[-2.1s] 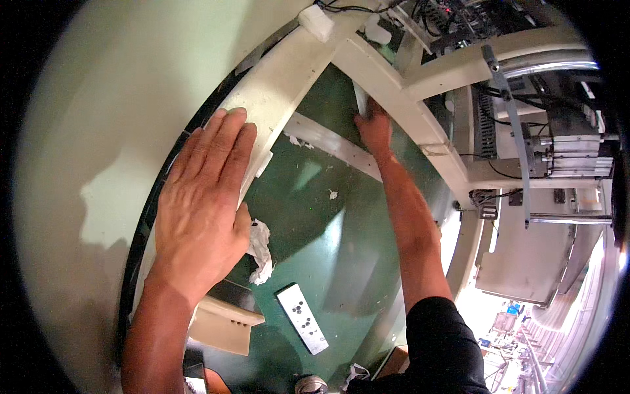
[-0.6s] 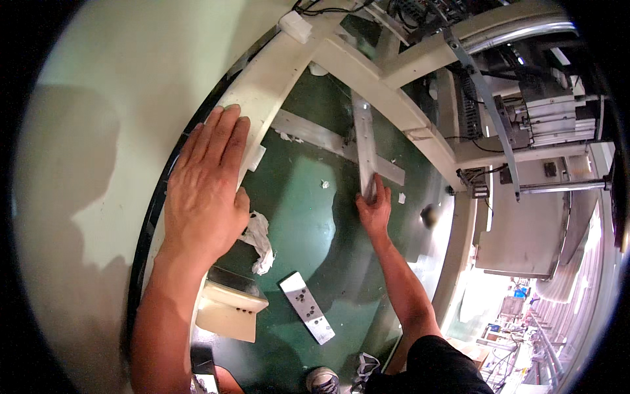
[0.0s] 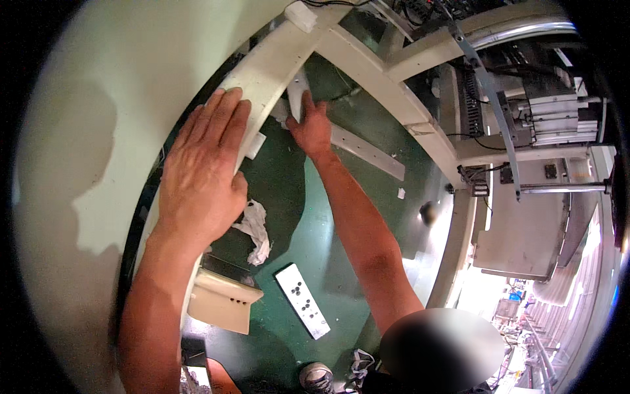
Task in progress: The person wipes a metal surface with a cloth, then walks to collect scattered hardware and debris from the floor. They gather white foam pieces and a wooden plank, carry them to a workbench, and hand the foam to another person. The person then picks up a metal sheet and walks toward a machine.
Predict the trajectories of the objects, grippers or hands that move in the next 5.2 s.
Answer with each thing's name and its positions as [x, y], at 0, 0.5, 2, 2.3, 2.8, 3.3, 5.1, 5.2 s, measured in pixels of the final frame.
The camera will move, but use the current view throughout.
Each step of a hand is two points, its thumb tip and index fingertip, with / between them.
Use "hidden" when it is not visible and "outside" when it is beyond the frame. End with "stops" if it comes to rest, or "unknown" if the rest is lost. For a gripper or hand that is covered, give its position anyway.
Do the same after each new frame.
long flat metal bar: [297, 91] [356, 122] [362, 245] [365, 238] [375, 249] [321, 174] [330, 270] [323, 267]
left hand: [225, 167]/[244, 102] [225, 165]/[241, 100] [199, 242]/[198, 197] [177, 261]/[191, 220] [178, 298]/[170, 267] [178, 302]/[167, 269] stops
right hand: [291, 121]/[309, 93] [344, 174]/[367, 154] [371, 321]/[390, 297] [378, 323]/[401, 290] [382, 330]/[403, 297] [353, 251]/[365, 213] [383, 342]/[393, 317] [379, 340]/[388, 315]

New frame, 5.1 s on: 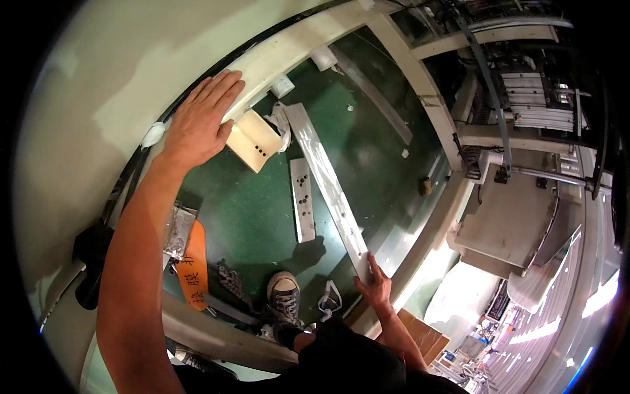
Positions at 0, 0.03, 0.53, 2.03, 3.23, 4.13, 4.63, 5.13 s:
long flat metal bar: [330, 187] [325, 182] [295, 97] [360, 115] [311, 119] [337, 91] [312, 113] [361, 93]
left hand: [224, 118]/[242, 80] [224, 118]/[241, 80] [227, 120]/[241, 82] [226, 120]/[240, 81] [230, 119]/[243, 83] [228, 118]/[240, 82] [226, 117]/[239, 81] [258, 85]/[278, 53]
right hand: [356, 277]/[371, 250] [353, 273]/[368, 245] [305, 137]/[317, 103] [356, 195]/[377, 172] [326, 183]/[342, 151] [340, 148]/[358, 120] [320, 171]/[337, 142] [334, 161]/[361, 148]

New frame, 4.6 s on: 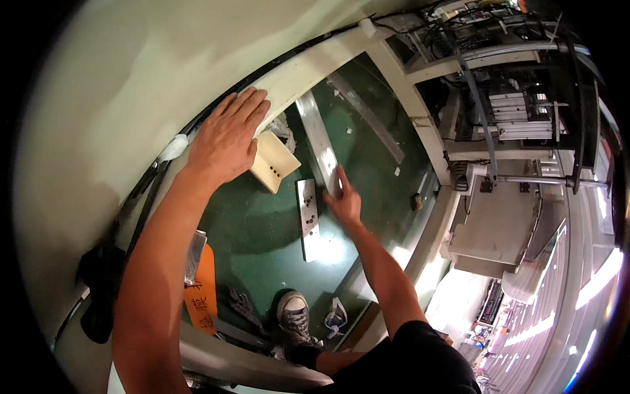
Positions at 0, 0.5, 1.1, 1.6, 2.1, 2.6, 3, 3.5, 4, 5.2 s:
long flat metal bar: [318, 136] [363, 118] [321, 97] [359, 100] [325, 112] [367, 104] [349, 73] [334, 100] [366, 127] [397, 163]
left hand: [250, 136]/[267, 100] [279, 106]/[302, 76] [281, 107]/[307, 76] [278, 106]/[305, 75] [274, 105]/[302, 74] [276, 108]/[302, 74] [278, 112]/[302, 75] [276, 107]/[304, 73] stops
right hand: [326, 192]/[342, 164] [337, 183]/[362, 170] [307, 103]/[332, 90] [327, 138]/[349, 132] [318, 154]/[339, 129] [342, 145]/[363, 138] [335, 84]/[356, 80] [321, 134]/[344, 113] [337, 192]/[360, 181] [367, 198]/[384, 200]

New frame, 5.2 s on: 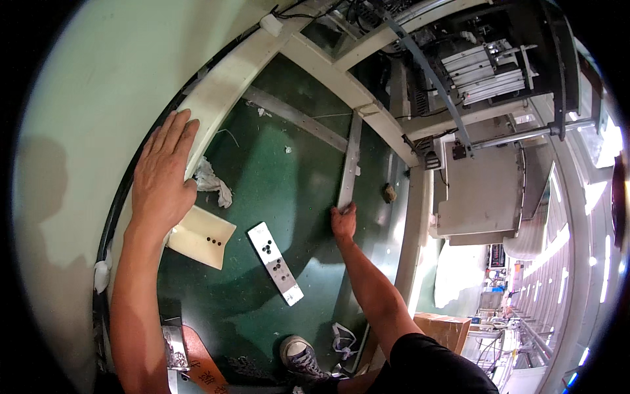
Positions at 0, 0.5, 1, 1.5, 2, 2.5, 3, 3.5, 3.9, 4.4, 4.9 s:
long flat metal bar: [351, 160] [340, 159] [318, 164] [298, 150] [312, 172] [281, 336] [281, 336] [281, 336] [281, 336] hidden hidden
left hand: [178, 174]/[190, 123] [178, 170]/[191, 122] [177, 170]/[190, 122] [195, 184]/[189, 138] [309, 374]/[306, 360] outside outside outside outside outside outside
right hand: [331, 208]/[350, 203] [311, 208]/[333, 204] [290, 218]/[313, 211] [279, 212]/[300, 202] [289, 229]/[309, 221] outside/[185, 371] unknown

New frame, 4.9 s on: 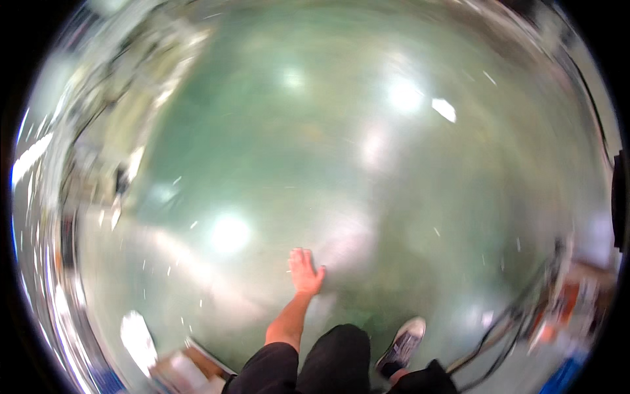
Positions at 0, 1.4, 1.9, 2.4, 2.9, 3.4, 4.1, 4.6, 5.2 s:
left hand: [322, 268]/[305, 251] [122, 363]/[141, 364] [92, 348]/[100, 348] [105, 376]/[111, 375] outside outside outside outside outside
right hand: [400, 366]/[397, 363] [127, 163]/[133, 160] [68, 249]/[70, 247] [89, 266]/[89, 264] [90, 373]/[92, 373] [111, 389]/[112, 387] outside outside outside

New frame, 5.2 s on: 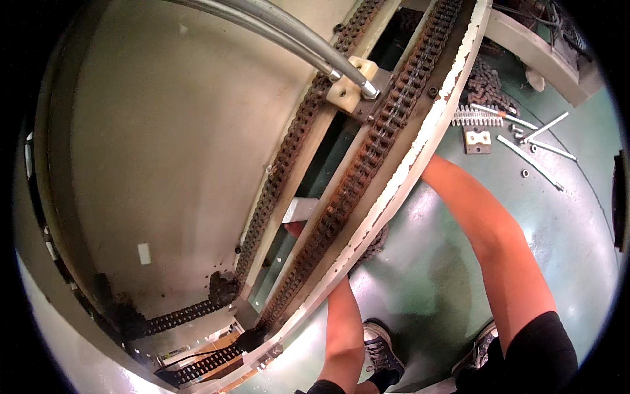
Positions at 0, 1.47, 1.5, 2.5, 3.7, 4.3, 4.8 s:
white foam roll: [300, 210] [507, 237] [518, 236] [584, 222] stops
white foam roll: hidden [568, 241] [576, 240] [598, 214] [598, 213] [600, 219] [603, 223]
small white foam wad: [534, 80] [534, 80] [534, 80] [545, 105] [596, 149] stops
thin metal rod: [548, 148] [548, 148] [548, 148] [548, 148] [416, 142] hidden hidden
left hand: [329, 231]/[315, 227] [496, 256]/[485, 234] [507, 257]/[498, 234] [546, 113]/[531, 94] [439, 180]/[439, 184] [337, 161]/[327, 158] [342, 132]/[335, 126]
right hand: [392, 148]/[385, 131] [557, 257]/[580, 237] [564, 254]/[587, 236] [604, 225]/[605, 218] [604, 223]/[603, 215] [606, 229]/[606, 220] [608, 233]/[608, 224]

